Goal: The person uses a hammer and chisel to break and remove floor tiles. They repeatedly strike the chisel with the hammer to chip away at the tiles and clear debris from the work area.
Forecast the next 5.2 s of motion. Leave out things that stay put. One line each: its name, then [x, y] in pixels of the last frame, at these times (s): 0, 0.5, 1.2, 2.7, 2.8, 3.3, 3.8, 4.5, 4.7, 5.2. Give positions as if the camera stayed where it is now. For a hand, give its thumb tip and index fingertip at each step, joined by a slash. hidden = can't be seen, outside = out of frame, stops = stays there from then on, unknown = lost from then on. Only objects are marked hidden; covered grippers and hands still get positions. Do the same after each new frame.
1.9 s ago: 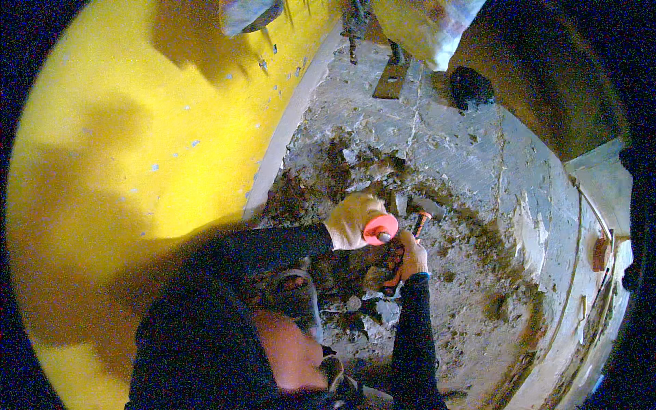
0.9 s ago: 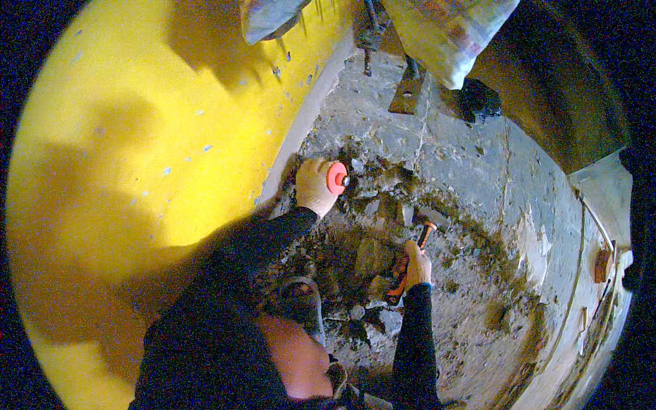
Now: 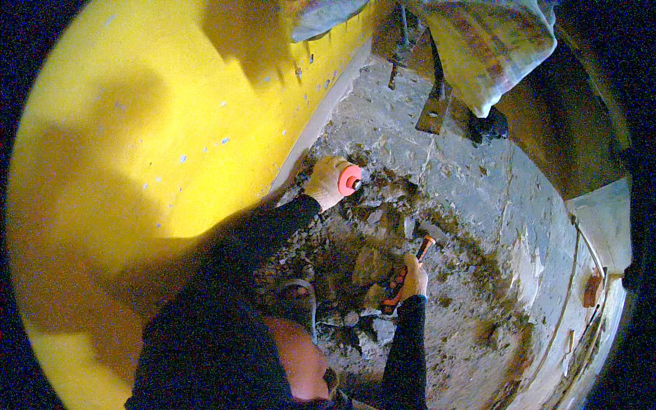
chisel with red-orange hand guard: [348, 180] [336, 161] [323, 147] [320, 148] [320, 148] [321, 147] [316, 144] [320, 145] [319, 144] [314, 145]
hammer with orange and black handle: [416, 261] [417, 262] [416, 258] [346, 181] [347, 181] [347, 179] [345, 178] [335, 168] [351, 182] [341, 177]
left hand: [353, 183]/[353, 173] [346, 165]/[342, 158] [332, 148]/[326, 144] [336, 150]/[327, 143] [336, 150]/[325, 145] [317, 144]/[326, 144] [323, 138]/[328, 134] [321, 135]/[333, 136] [325, 139]/[332, 136] [320, 136]/[326, 135]
right hand: [410, 253]/[406, 266] [409, 254]/[408, 264] [428, 248]/[417, 253] [324, 206]/[336, 211] [325, 208]/[337, 211] [322, 207]/[335, 210] [319, 206]/[335, 211] [320, 192]/[336, 196] [327, 209]/[339, 208] [324, 197]/[336, 199]

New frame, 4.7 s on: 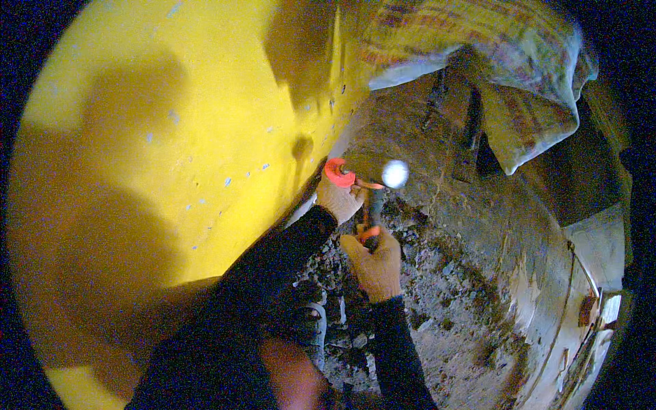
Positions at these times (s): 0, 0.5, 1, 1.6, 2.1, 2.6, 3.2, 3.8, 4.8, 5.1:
hammer with orange and black handle: [372, 215] [360, 208] [416, 232] [365, 250] [379, 253] [389, 227] [458, 273] [377, 241] [438, 279] [354, 223]
left hand: [344, 168]/[350, 165] [339, 165]/[344, 164] [326, 169]/[341, 170] [325, 170]/[340, 172] [327, 171]/[341, 172] [334, 175]/[345, 178] [332, 176]/[343, 178] [340, 188]/[346, 184] [325, 183]/[340, 180] [343, 183]/[346, 182]
right hand: [348, 240]/[359, 239] [343, 227]/[354, 229] [359, 230]/[370, 234] [345, 266]/[352, 270] [356, 271]/[366, 273] [352, 233]/[363, 233] [380, 253]/[393, 248] [347, 258]/[355, 260] [384, 254]/[390, 264] [335, 244]/[344, 248]

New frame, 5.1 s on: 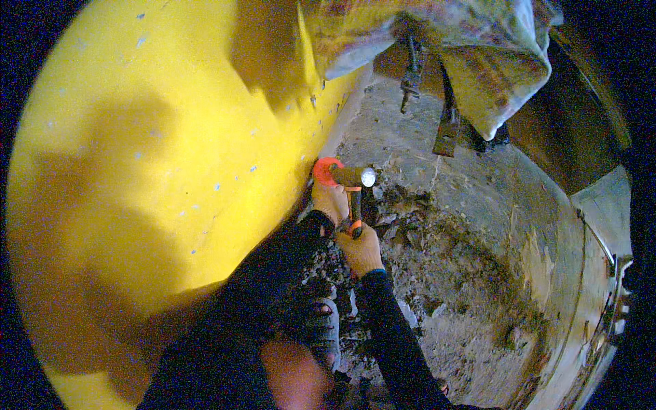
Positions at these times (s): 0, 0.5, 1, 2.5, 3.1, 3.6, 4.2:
hammer with orange and black handle: [355, 211] [430, 244] [357, 210] [459, 270] [411, 233] [352, 202] [519, 291]
left hand: [340, 174]/[343, 173] [323, 173]/[339, 172] [323, 164]/[339, 166] [355, 186]/[349, 175] [318, 171]/[333, 165] [344, 171]/[351, 172] [322, 167]/[337, 166]
right hand: [339, 233]/[348, 237] [383, 243]/[392, 246] [340, 235]/[350, 238] [401, 243]/[409, 245] [373, 242]/[380, 244] [340, 227]/[351, 227] [476, 257]/[462, 235]

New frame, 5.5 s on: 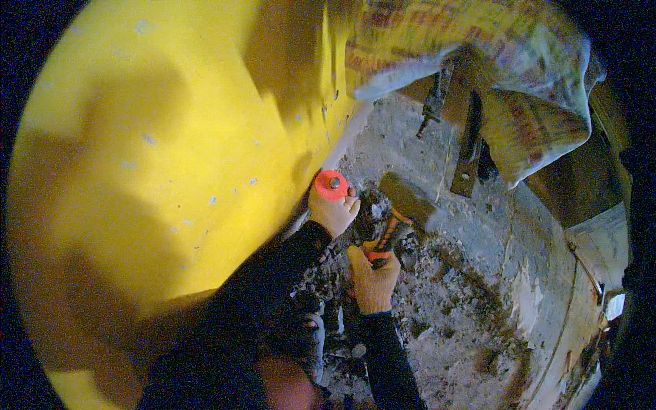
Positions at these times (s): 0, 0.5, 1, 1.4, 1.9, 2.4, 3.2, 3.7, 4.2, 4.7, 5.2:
hammer with orange and black handle: [386, 240] [356, 253] [412, 294] [446, 293] [460, 287] [458, 277] [440, 276] [419, 280] [417, 283] [415, 272] [388, 272]
left hand: [322, 183]/[335, 184] [314, 178]/[331, 188] [369, 235]/[361, 210] [386, 255]/[379, 242] [400, 250]/[386, 214] [405, 264]/[400, 228] [389, 233]/[389, 210] [323, 206]/[336, 174] [327, 200]/[332, 178] [337, 196]/[331, 185] [338, 193]/[328, 182]
right hand: [354, 249]/[362, 252] [338, 272]/[345, 281] [398, 295]/[392, 304] [431, 296]/[433, 304] [447, 299]/[454, 307] [459, 299]/[460, 296] [449, 279]/[451, 277] [429, 289]/[429, 287] [418, 295]/[422, 294] [409, 282]/[415, 282] [381, 282]/[386, 274]

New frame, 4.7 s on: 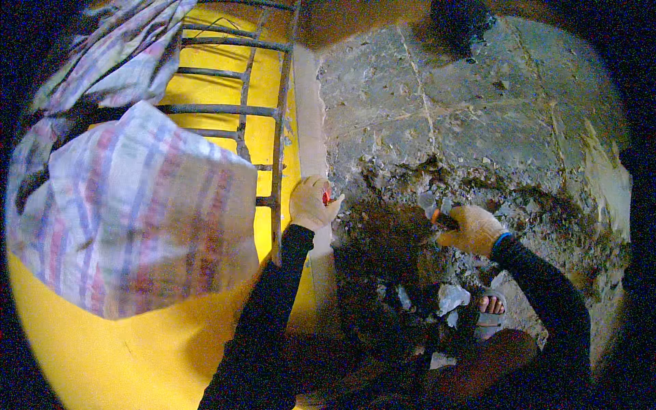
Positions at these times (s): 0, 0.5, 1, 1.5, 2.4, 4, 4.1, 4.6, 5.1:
chisel with red-orange hand guard: [325, 197] [327, 192] [333, 202] [348, 240] [359, 243] [389, 238] [380, 234] [379, 233] [375, 237]
hammer with orange and black handle: [448, 222] [430, 229] [442, 229] [443, 230] [452, 229] [454, 233] [453, 233] [451, 237] [439, 247]
left hand: [340, 196]/[327, 193] [341, 191]/[326, 190] [350, 196]/[335, 201] [368, 246]/[355, 244] [373, 243]/[366, 244] [388, 218]/[389, 233] [376, 213]/[380, 225] [386, 236]/[380, 222] [375, 224]/[378, 225]
right hand: [441, 240]/[456, 231] [424, 244]/[431, 230] [434, 242]/[434, 225] [436, 244]/[441, 227] [439, 241]/[448, 227] [444, 240]/[449, 234] [448, 237]/[451, 237] [447, 247]/[455, 251] [441, 264]/[453, 249]

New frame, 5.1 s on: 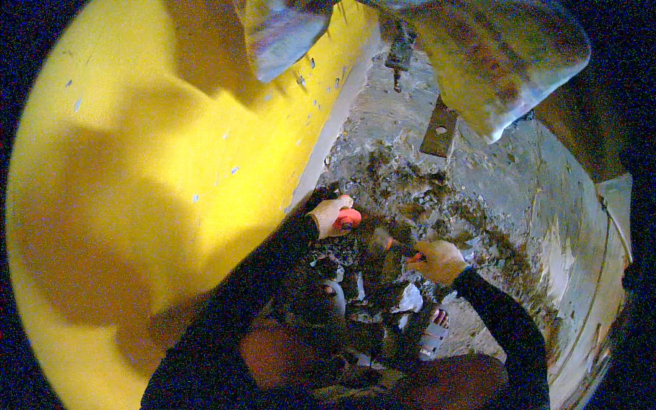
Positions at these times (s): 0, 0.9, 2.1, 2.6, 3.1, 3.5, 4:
hammer with orange and black handle: [409, 251] [377, 260] [393, 266] [383, 256] [383, 249] [386, 243] [383, 257]
left hand: [351, 207]/[351, 210] [353, 223]/[351, 209] [347, 223]/[348, 211] [349, 221]/[348, 206] [352, 220]/[350, 205] [351, 222]/[349, 204] [351, 213]/[348, 205]
right hand: [408, 266]/[420, 258] [389, 259]/[388, 252] [405, 263]/[407, 255] [395, 250]/[395, 243] [395, 244]/[394, 236] [399, 236]/[400, 231] [402, 241]/[400, 235]

